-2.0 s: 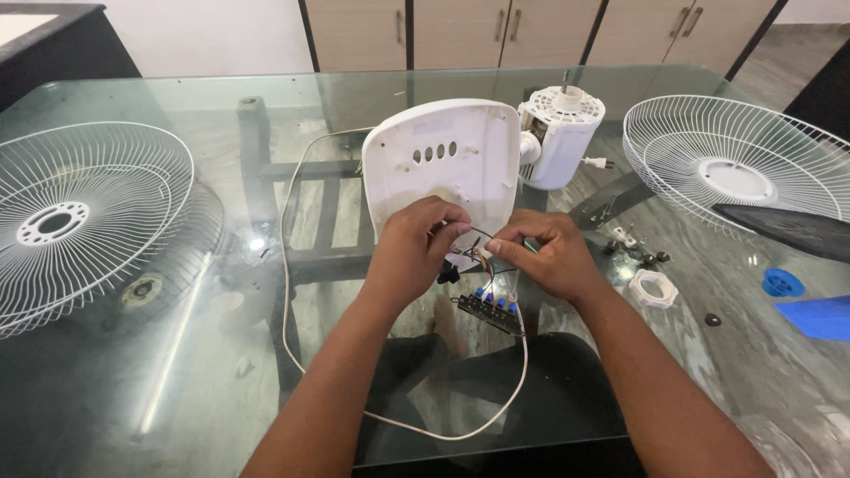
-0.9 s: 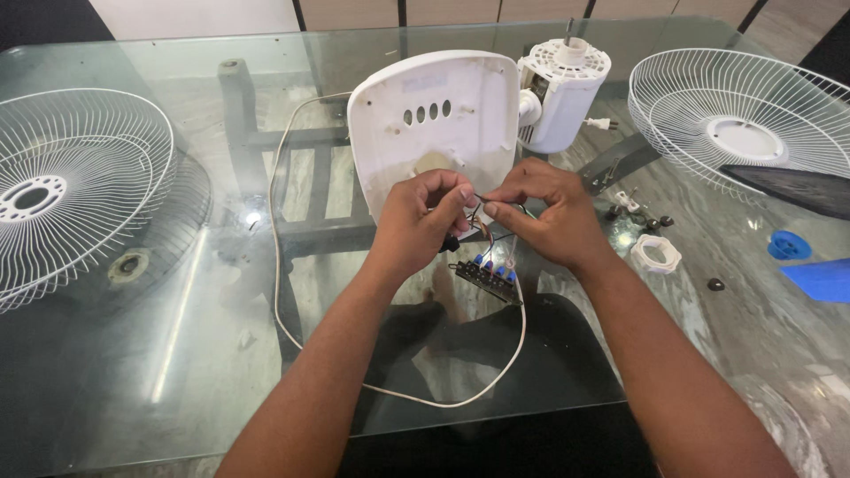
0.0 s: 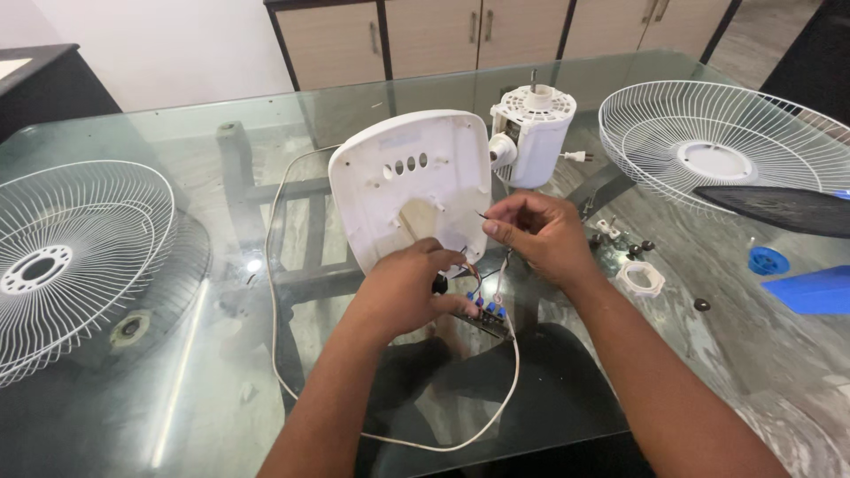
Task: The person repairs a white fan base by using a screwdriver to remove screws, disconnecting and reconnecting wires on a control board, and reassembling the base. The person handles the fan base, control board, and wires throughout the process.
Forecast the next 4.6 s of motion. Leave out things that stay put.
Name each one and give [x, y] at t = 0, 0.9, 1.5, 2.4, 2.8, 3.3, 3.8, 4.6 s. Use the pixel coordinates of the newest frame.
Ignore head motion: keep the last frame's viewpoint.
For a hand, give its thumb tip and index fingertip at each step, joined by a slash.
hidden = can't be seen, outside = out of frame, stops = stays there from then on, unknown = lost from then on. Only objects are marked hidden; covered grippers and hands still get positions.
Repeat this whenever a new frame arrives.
black switch board with blue buttons: [483, 316] [461, 301] [453, 261] [448, 294] [447, 300] [450, 301] [450, 326] [450, 326]
thin black wire: [490, 219] [480, 251] [476, 246] [484, 223] [475, 235] [469, 245] [460, 239] [470, 247]
left hand: [469, 309]/[464, 269] [450, 275]/[458, 267] [433, 238]/[440, 230] [446, 267]/[454, 259] [465, 238]/[470, 228] [463, 241]/[468, 241] [453, 247]/[460, 254] [462, 258]/[461, 251]
right hand: [490, 227]/[492, 218] [489, 246]/[482, 241] [484, 248]/[479, 242] [494, 231]/[485, 210] [479, 235]/[486, 225] [464, 250]/[482, 241] [471, 249]/[463, 229] [475, 232]/[485, 264]

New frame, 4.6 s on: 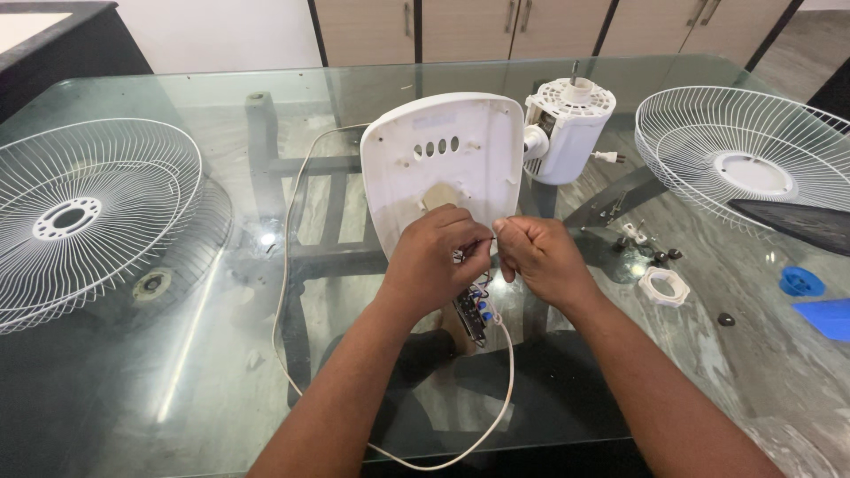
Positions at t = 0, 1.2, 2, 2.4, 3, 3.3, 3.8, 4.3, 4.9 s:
thin black wire: [493, 238] [490, 235] [496, 233] [491, 234] [488, 235] [489, 233] [493, 232] [483, 224] [517, 237]
left hand: [485, 248]/[485, 241] [485, 244]/[484, 238] [487, 243]/[486, 238] [482, 243]/[481, 237] [482, 244]/[481, 237] [480, 239]/[480, 238] [486, 239]/[485, 234] [478, 224]/[479, 209] [465, 301]/[470, 282]
right hand: [499, 223]/[506, 257] [505, 214]/[512, 244] [504, 218]/[506, 249] [502, 240]/[498, 231] [511, 217]/[509, 238] [501, 241]/[498, 227] [505, 219]/[507, 239] [479, 243]/[476, 233] [514, 226]/[507, 225]

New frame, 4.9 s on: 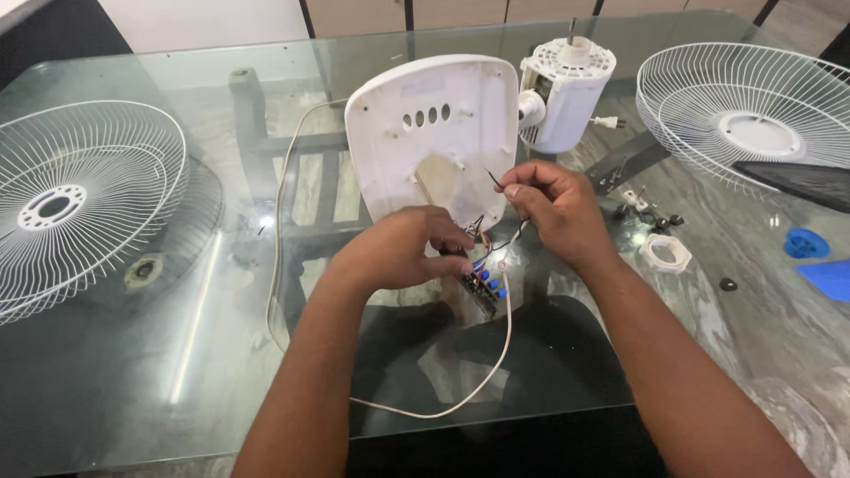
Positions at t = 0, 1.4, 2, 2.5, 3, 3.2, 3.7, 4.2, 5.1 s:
black switch board with blue buttons: [479, 285] [466, 221] [455, 217] [455, 223] [455, 230] stops
thin black wire: [513, 202] [495, 190] [475, 207] [474, 224] [468, 230] stops
left hand: [460, 268]/[466, 250] [448, 203]/[457, 192] [440, 189]/[453, 178] [441, 197]/[446, 194] [444, 201]/[450, 200] stops
right hand: [510, 191]/[502, 190] [501, 193]/[495, 194] [480, 223]/[478, 209] [473, 231]/[479, 223] [469, 238]/[477, 234] [469, 240]/[477, 235] [470, 241]/[478, 237] [471, 241]/[479, 236] [468, 238]/[477, 229]

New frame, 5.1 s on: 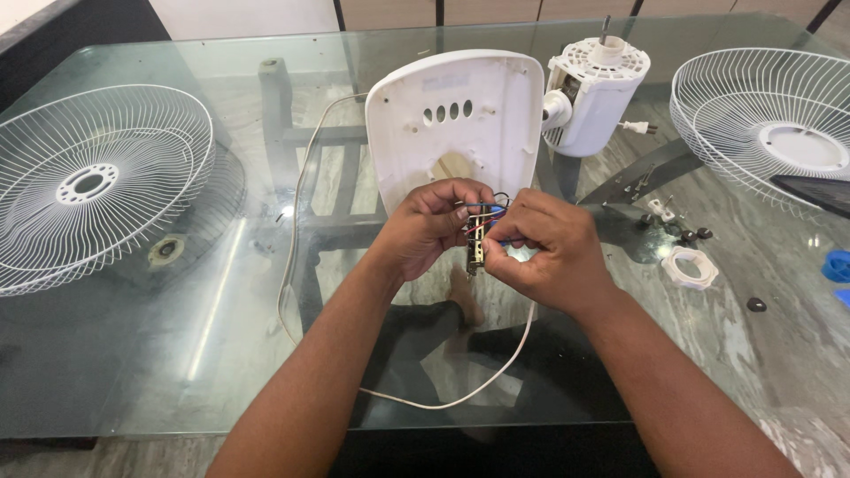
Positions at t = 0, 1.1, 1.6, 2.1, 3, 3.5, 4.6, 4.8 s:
thin black wire: [489, 240] [511, 236] [515, 238] [514, 237] [512, 237] stops
left hand: [470, 210]/[473, 207] [471, 207]/[481, 200] [470, 215]/[484, 204] [467, 220]/[483, 208] [470, 215]/[484, 200] stops
right hand: [489, 247]/[498, 238] [489, 239]/[492, 228] [482, 249]/[474, 226] [488, 257]/[464, 246] [495, 246]/[492, 230] stops

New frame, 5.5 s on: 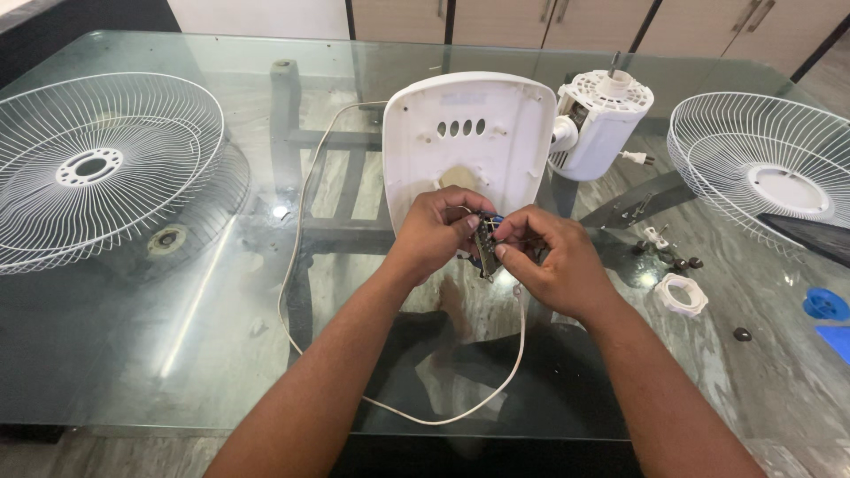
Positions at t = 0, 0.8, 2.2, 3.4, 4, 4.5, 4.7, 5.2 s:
black switch board with blue buttons: [486, 247] [487, 248] [487, 247] [484, 258] [483, 255] [520, 205] [516, 189] [512, 207]
thin black wire: [523, 248] [519, 277] hidden hidden hidden [536, 244] stops
left hand: [477, 220]/[491, 210] [477, 221]/[491, 214] [478, 220]/[492, 212] [482, 228]/[498, 223] [492, 230]/[502, 204] [508, 218]/[499, 176] [507, 222]/[492, 158] [498, 231]/[495, 189]
right hand: [501, 252]/[504, 240] [499, 238]/[501, 244] [502, 249]/[491, 237] [497, 251]/[493, 243] [496, 249]/[502, 212] [533, 222]/[536, 197] [533, 207]/[543, 191] [516, 225]/[524, 181]

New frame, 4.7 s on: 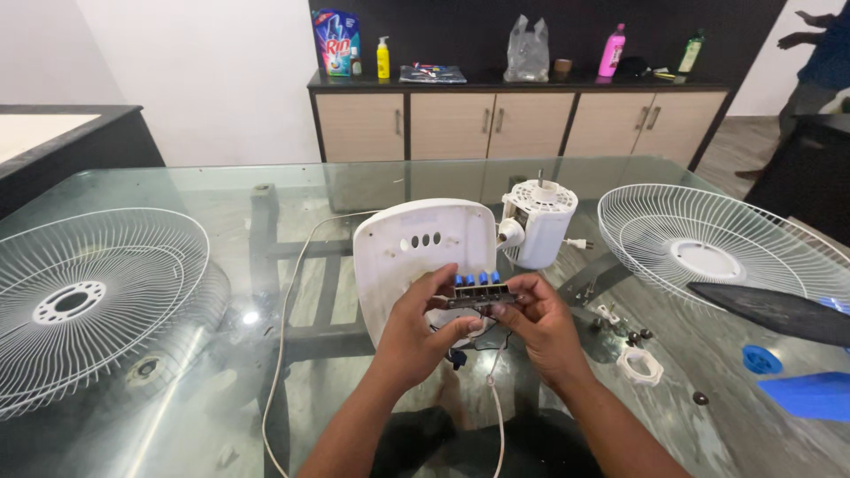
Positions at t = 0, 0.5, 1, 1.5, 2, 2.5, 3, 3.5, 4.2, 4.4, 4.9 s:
black switch board with blue buttons: [479, 292] [478, 308] [483, 292] [479, 301] [480, 305] [483, 328] [481, 318] [481, 320] [483, 317] [480, 319] [476, 307]
left hand: [476, 324]/[455, 269] [470, 332]/[462, 295] [465, 318]/[460, 287] [452, 309]/[457, 284] [453, 321]/[459, 291] [454, 343]/[472, 312] [456, 332]/[469, 295] [452, 324]/[461, 289] [454, 320]/[462, 289] [450, 317]/[458, 283] [445, 307]/[455, 282]
right hand: [497, 305]/[503, 290] [484, 324]/[486, 284] [494, 312]/[495, 273] [503, 311]/[490, 282] [507, 321]/[492, 286] [519, 347]/[486, 309] [513, 330]/[487, 296] [513, 335]/[487, 280] [517, 329]/[492, 278] [514, 336]/[485, 283] [507, 322]/[490, 279]

